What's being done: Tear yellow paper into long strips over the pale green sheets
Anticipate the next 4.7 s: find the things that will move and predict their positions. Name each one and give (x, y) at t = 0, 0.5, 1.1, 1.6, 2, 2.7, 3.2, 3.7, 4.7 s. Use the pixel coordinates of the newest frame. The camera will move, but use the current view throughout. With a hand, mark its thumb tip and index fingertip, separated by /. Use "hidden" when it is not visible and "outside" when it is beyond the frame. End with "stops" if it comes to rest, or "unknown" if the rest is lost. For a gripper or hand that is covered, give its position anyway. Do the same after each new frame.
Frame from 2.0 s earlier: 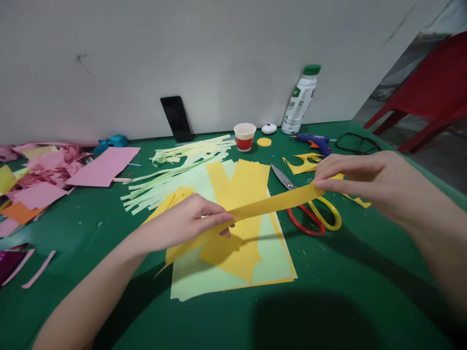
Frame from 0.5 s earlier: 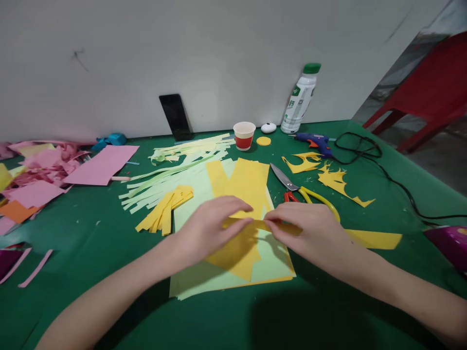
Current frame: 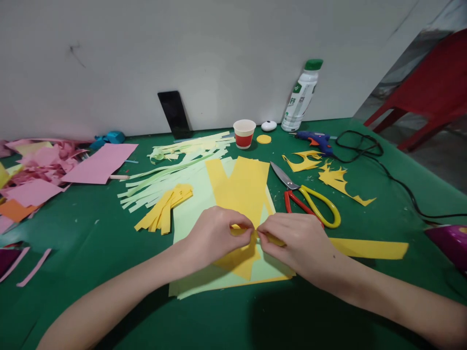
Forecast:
long yellow paper strip: (339, 247) (355, 217) (282, 221) (283, 210) (246, 190) (236, 190) (237, 191) (223, 188) (215, 187)
scissors with red and yellow handles: (301, 194) (301, 194) (301, 194) (301, 194) (301, 194) (301, 194) (301, 194) (301, 194) (328, 200)
left hand: (246, 231)/(251, 235) (218, 194)/(219, 199) (252, 229)/(245, 240) (241, 219)/(238, 226) (212, 196)/(210, 205) (198, 198)/(196, 205) (186, 169)/(193, 176) (251, 212)/(247, 233) (237, 197)/(238, 209)
right hand: (264, 229)/(263, 240) (284, 199)/(286, 209) (261, 220)/(256, 226) (273, 208)/(268, 213) (288, 184)/(288, 189) unknown

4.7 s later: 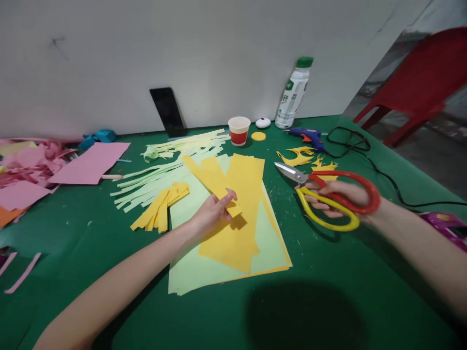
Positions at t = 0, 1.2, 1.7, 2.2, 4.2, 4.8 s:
long yellow paper strip: (212, 182) (195, 175) (203, 183) (215, 182) (230, 189) (230, 190)
scissors with red and yellow handles: (321, 190) (253, 238) (251, 232) (262, 229) hidden (278, 240)
left hand: (234, 191)/(235, 203) (207, 167)/(219, 180) (228, 183)/(229, 188) (232, 191)/(232, 186) (230, 195)/(233, 212) (230, 195)/(233, 209)
right hand: (313, 185)/(307, 196) (277, 268)/(238, 237) (278, 253)/(235, 238) (274, 248)/(246, 242) unknown

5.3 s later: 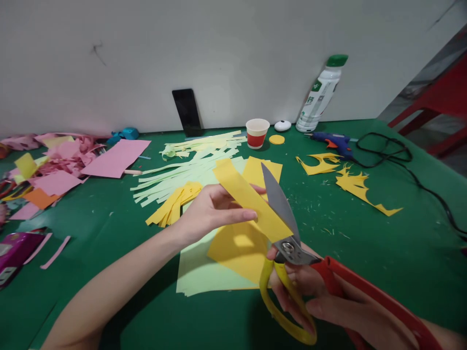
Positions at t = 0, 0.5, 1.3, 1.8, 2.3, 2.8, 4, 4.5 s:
long yellow paper strip: (250, 199) (241, 193) (250, 208) (254, 215) (253, 215) (247, 194) (260, 177) (277, 185)
scissors with red and yellow handles: (306, 264) (307, 264) (311, 270) (313, 273) (310, 270) (307, 267) (315, 209) (315, 209)
left hand: (254, 215)/(258, 200) (236, 186)/(244, 163) (231, 186)/(245, 211) (237, 200)/(243, 221) (236, 200)/(241, 222) (222, 174)/(222, 195) (260, 246)/(245, 271) (287, 186)/(289, 193)
right hand: (302, 307)/(291, 327) (305, 312)/(308, 325) (304, 307)/(315, 324) (308, 316)/(304, 314) unknown

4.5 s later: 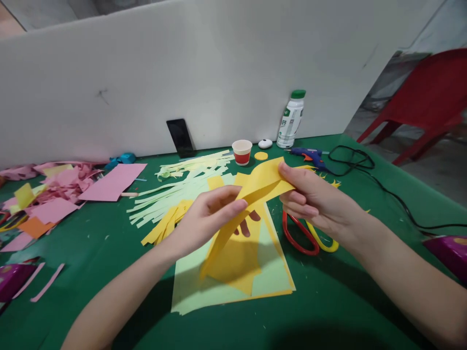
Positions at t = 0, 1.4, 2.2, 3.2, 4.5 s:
long yellow paper strip: (244, 199) (261, 245) (244, 255) (251, 248) (248, 233)
right hand: (275, 164)/(281, 188) (247, 190)/(258, 194) (239, 213)/(253, 222) (243, 211)/(256, 222) (244, 210)/(254, 220)

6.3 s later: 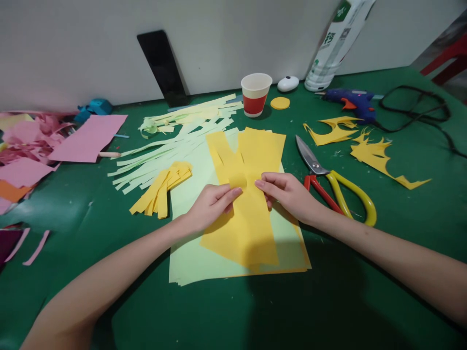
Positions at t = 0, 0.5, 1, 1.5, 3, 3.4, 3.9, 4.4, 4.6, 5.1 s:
long yellow paper strip: (250, 194) (249, 193) (248, 190) (246, 183) (250, 179) (248, 175) (251, 168) (248, 171) (225, 161) (245, 177)
narrow yellow paper strip: hidden hidden hidden hidden hidden hidden hidden hidden (266, 156) (273, 129)
left hand: (241, 189)/(227, 211) (236, 184)/(226, 206) (246, 197)/(225, 211) (237, 186)/(219, 203) (241, 191)/(233, 213) (237, 183)/(229, 206) (240, 191)/(231, 211) (241, 191)/(228, 212) (233, 182)/(221, 203) (254, 218)/(236, 239)
right hand: (250, 182)/(267, 198) (252, 179)/(264, 194) (251, 191)/(266, 203) (251, 185)/(264, 200) (255, 185)/(270, 198) (251, 186)/(267, 199) (248, 202)/(247, 200) (251, 204)/(250, 203) (252, 193)/(256, 199) (258, 173)/(268, 192)

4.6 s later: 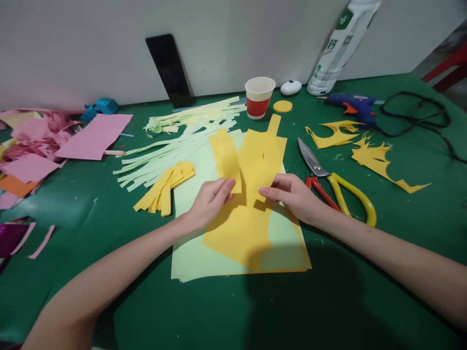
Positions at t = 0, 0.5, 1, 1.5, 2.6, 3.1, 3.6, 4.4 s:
long yellow paper strip: (228, 160) (248, 177) (294, 205) (259, 214) (279, 171) (274, 188) (311, 184) (303, 228)
narrow yellow paper strip: (269, 157) (275, 131) stops
left hand: (237, 182)/(224, 202) (256, 216)/(238, 236) (238, 288)/(202, 296) (247, 173)/(252, 189) (292, 195)/(274, 176) (371, 190)/(367, 178) unknown
right hand: (254, 192)/(258, 198) (261, 173)/(270, 191) (339, 113)/(349, 121) (328, 138)/(328, 157) (365, 130)/(342, 135) (383, 162)/(354, 188) unknown

